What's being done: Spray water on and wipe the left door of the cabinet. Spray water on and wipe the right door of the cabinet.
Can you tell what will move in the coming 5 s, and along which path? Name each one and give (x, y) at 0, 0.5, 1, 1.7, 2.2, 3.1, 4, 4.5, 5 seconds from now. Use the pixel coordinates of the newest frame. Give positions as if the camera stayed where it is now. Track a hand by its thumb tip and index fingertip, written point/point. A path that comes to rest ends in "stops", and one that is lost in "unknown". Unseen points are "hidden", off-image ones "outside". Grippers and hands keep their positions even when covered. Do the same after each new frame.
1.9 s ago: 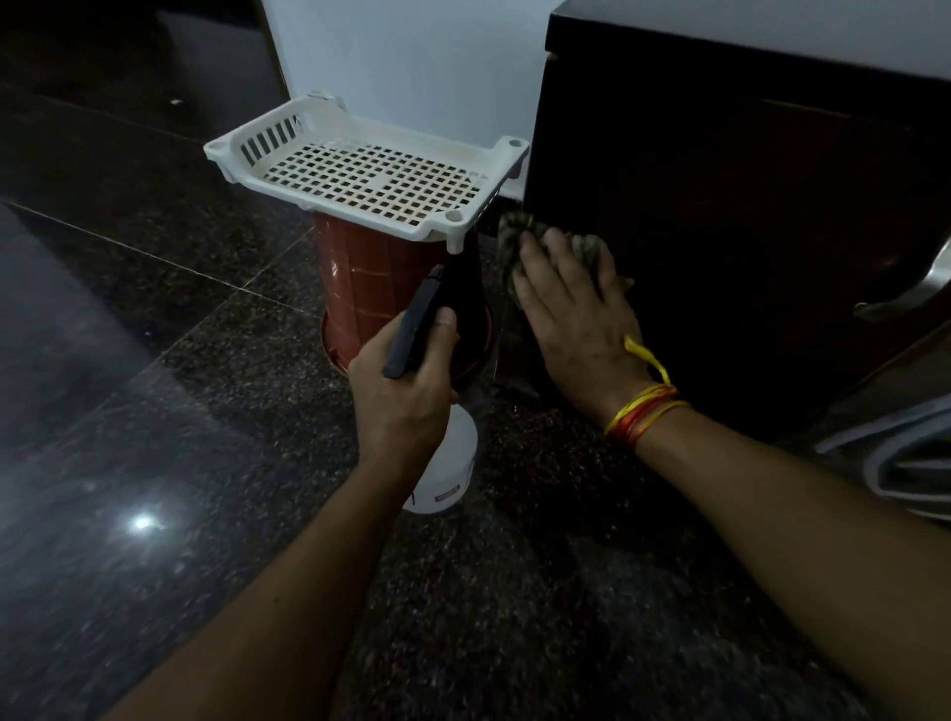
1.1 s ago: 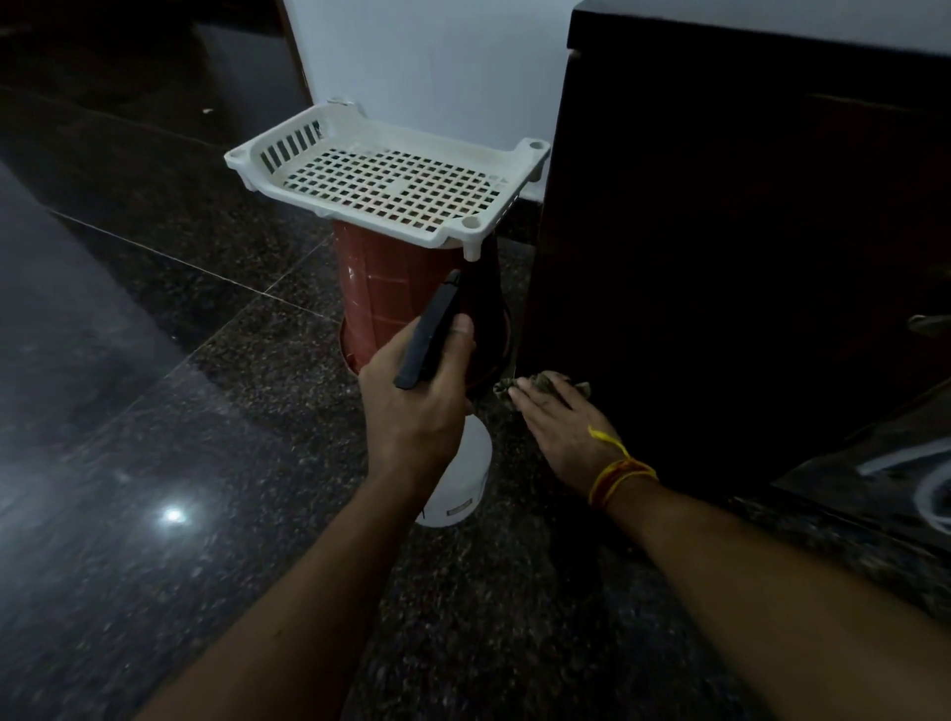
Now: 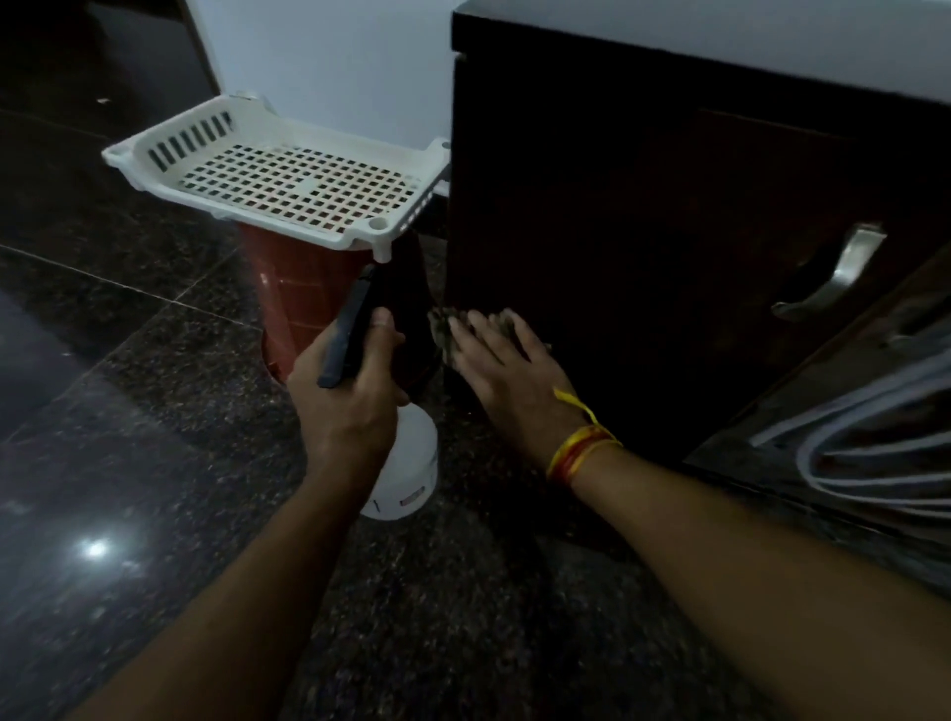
white spray bottle with black nozzle: (401, 453) (418, 470) (499, 476) (651, 527) (730, 523) outside outside outside outside
green checked cloth: (473, 333) (605, 233) (674, 358) (699, 364) (721, 373) outside outside outside outside
left hand: (376, 308)/(397, 333) (385, 298)/(407, 328) (496, 289)/(509, 325) (677, 317)/(687, 350) (760, 305)/(773, 342) outside outside outside (819, 571)/(809, 637)
right hand: (485, 370)/(464, 341) (610, 293)/(595, 223) (681, 425)/(666, 356) (726, 405)/(711, 368) (749, 418)/(745, 370) outside outside outside outside

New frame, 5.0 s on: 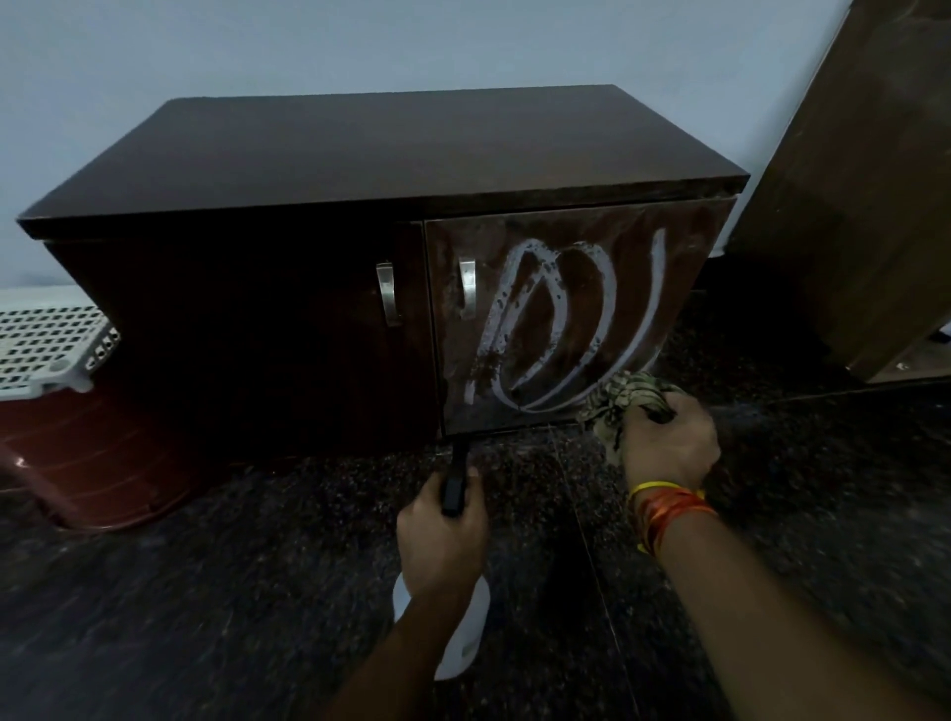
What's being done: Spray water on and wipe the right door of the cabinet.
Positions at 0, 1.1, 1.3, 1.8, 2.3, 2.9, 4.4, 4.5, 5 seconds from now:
white spray bottle with black nozzle: (447, 602) (512, 518) (482, 500) (416, 497) (426, 493) (427, 487) (494, 460) (501, 459) (505, 462)
green checked cloth: (627, 404) (653, 359) (609, 308) (473, 255) (505, 234) (532, 232) (620, 233) (642, 231) (682, 264)
left hand: (471, 472)/(465, 517) (533, 400)/(541, 422) (493, 379)/(502, 403) (410, 376)/(422, 388) (420, 371)/(433, 382) (418, 357)/(433, 375) (464, 341)/(475, 368) (472, 346)/(482, 367) (485, 362)/(493, 374)
right hand: (645, 401)/(672, 392) (673, 366)/(697, 349) (631, 314)/(656, 293) (457, 277)/(463, 244) (491, 261)/(493, 222) (524, 263)/(524, 199) (563, 250)/(613, 182) (599, 243)/(650, 176) (659, 266)/(715, 225)

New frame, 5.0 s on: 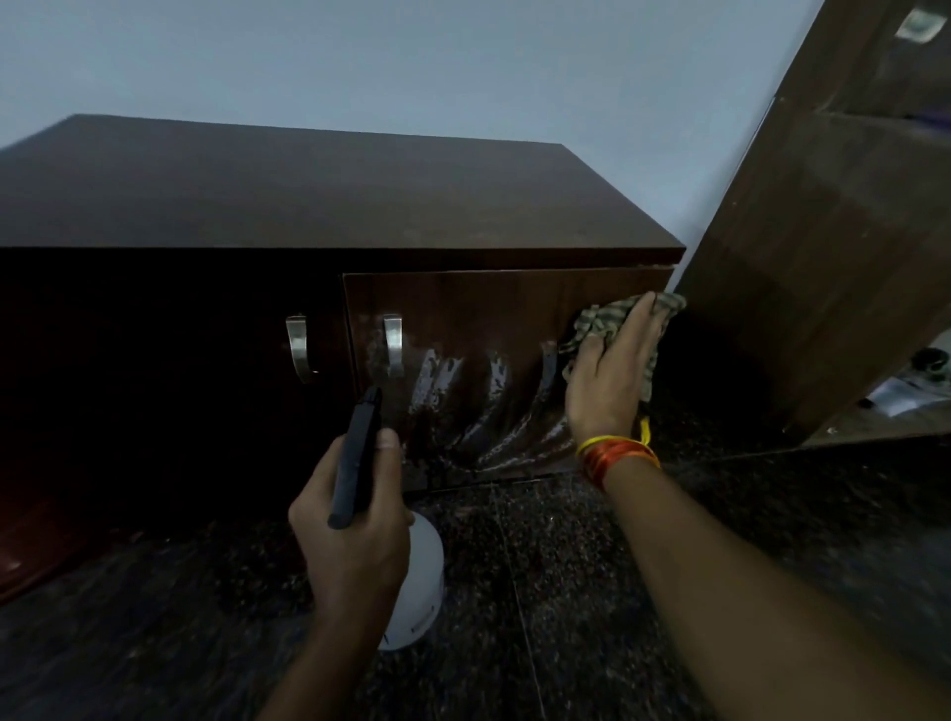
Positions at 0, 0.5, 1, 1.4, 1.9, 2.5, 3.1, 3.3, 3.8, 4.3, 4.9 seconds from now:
white spray bottle with black nozzle: (410, 568) (391, 575) (365, 582) (316, 589) (277, 599) (260, 606) (269, 588) (259, 593) (262, 630) (251, 614) (267, 585)
green checked cloth: (621, 330) (636, 306) (509, 316) (407, 331) (397, 344) (386, 344) (393, 390) (386, 388) (390, 416) (391, 443) (375, 465)
left hand: (394, 444)/(407, 455) (377, 446)/(390, 466) (346, 431)/(358, 469) (287, 436)/(311, 471) (242, 438)/(269, 467) (220, 436)/(250, 474) (229, 435)/(255, 466) (213, 438)/(239, 473) (231, 469)/(252, 504) (227, 463)/(247, 488) (238, 454)/(260, 473)
right hand: (599, 331)/(654, 293) (608, 302)/(669, 268) (453, 334)/(500, 265) (361, 364)/(369, 315) (368, 367)/(370, 344) (368, 374)/(388, 325) (377, 398)/(419, 355) (374, 386)/(414, 352) (400, 389)/(433, 388) (409, 429)/(406, 425) (412, 437)/(386, 428)

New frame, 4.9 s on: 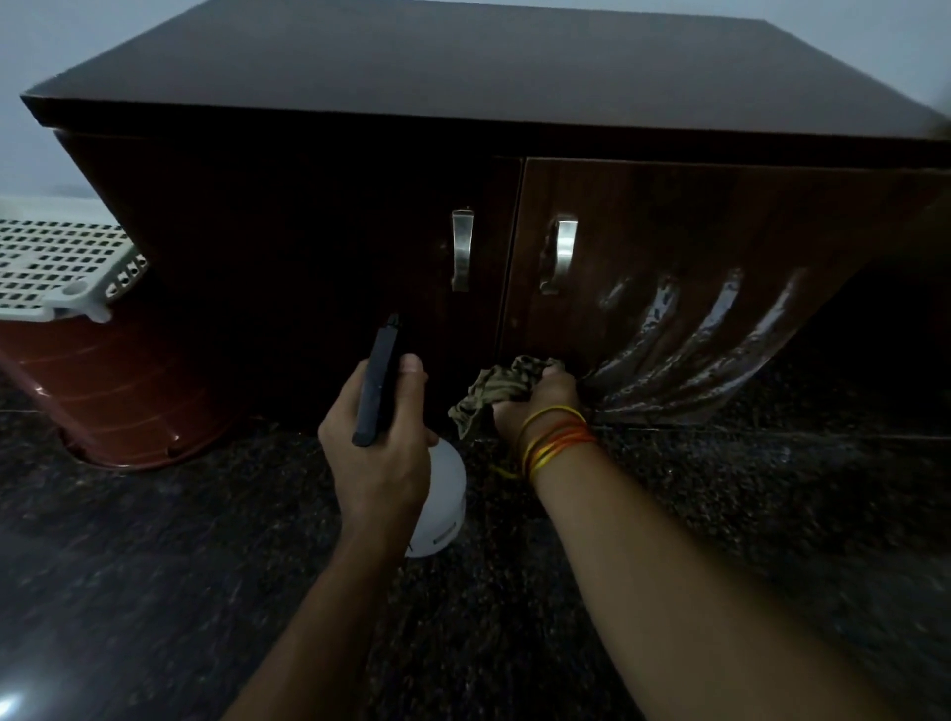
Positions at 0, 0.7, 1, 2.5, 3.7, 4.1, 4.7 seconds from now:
white spray bottle with black nozzle: (434, 488) (437, 474) (424, 474) (494, 489) (592, 477) (596, 472) (598, 468)
green checked cloth: (501, 389) (476, 393) (512, 421) (646, 301) (755, 300) (761, 346) (764, 357)
left hand: (408, 352)/(426, 376) (402, 344)/(421, 366) (388, 349)/(409, 364) (466, 341)/(484, 356) (577, 341)/(571, 353) (576, 338)/(581, 352) (581, 342)/(587, 360)
right hand: (543, 366)/(514, 354) (510, 373)/(479, 369) (546, 405)/(536, 412) (579, 315)/(634, 253) (691, 327)/(745, 257) (709, 357)/(780, 309) (719, 357)/(795, 323)

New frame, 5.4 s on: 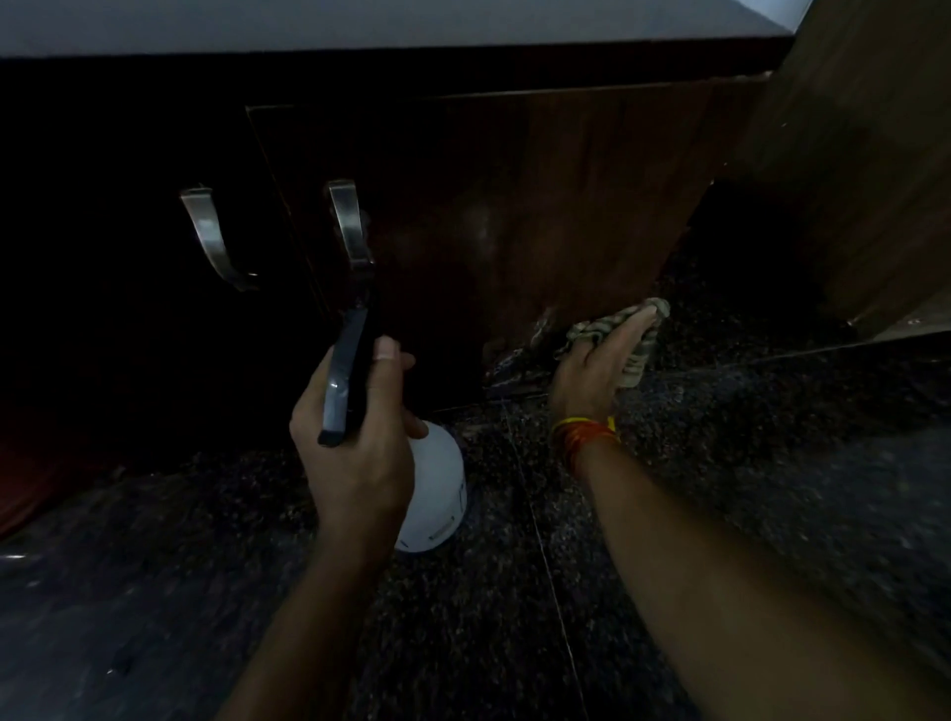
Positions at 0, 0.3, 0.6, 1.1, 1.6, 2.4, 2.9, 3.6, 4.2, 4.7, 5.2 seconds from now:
white spray bottle with black nozzle: (426, 479) hidden hidden hidden (338, 496) (314, 516) (243, 558) (113, 610) (86, 636) outside (12, 566)
green checked cloth: (621, 340) hidden hidden hidden (526, 357) (560, 302) (458, 313) (365, 270) (305, 292) (208, 266) (243, 350)

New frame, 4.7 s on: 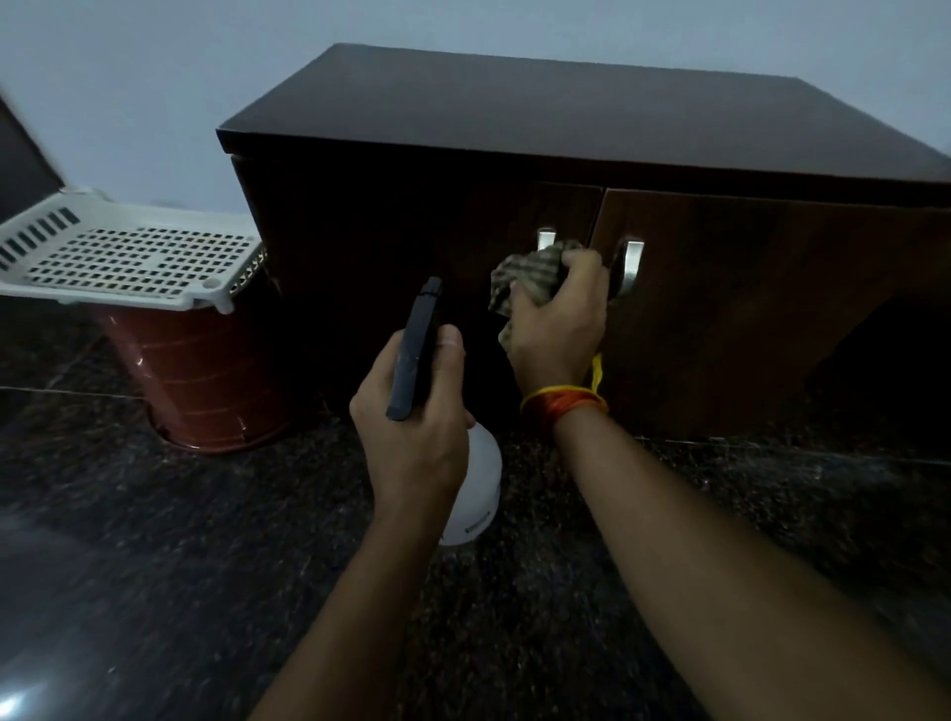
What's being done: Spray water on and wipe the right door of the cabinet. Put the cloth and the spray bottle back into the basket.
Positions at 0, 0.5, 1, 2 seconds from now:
white spray bottle with black nozzle: (470, 476) (477, 418) (324, 195) outside
green checked cloth: (535, 278) (521, 339) (485, 247) (132, 160)
left hand: (446, 331)/(460, 355) (454, 286)/(469, 303) (268, 43)/(279, 69) outside/(0, 51)
right hand: (523, 282)/(554, 262) (516, 336)/(536, 314) (476, 250)/(495, 223) (130, 140)/(184, 137)

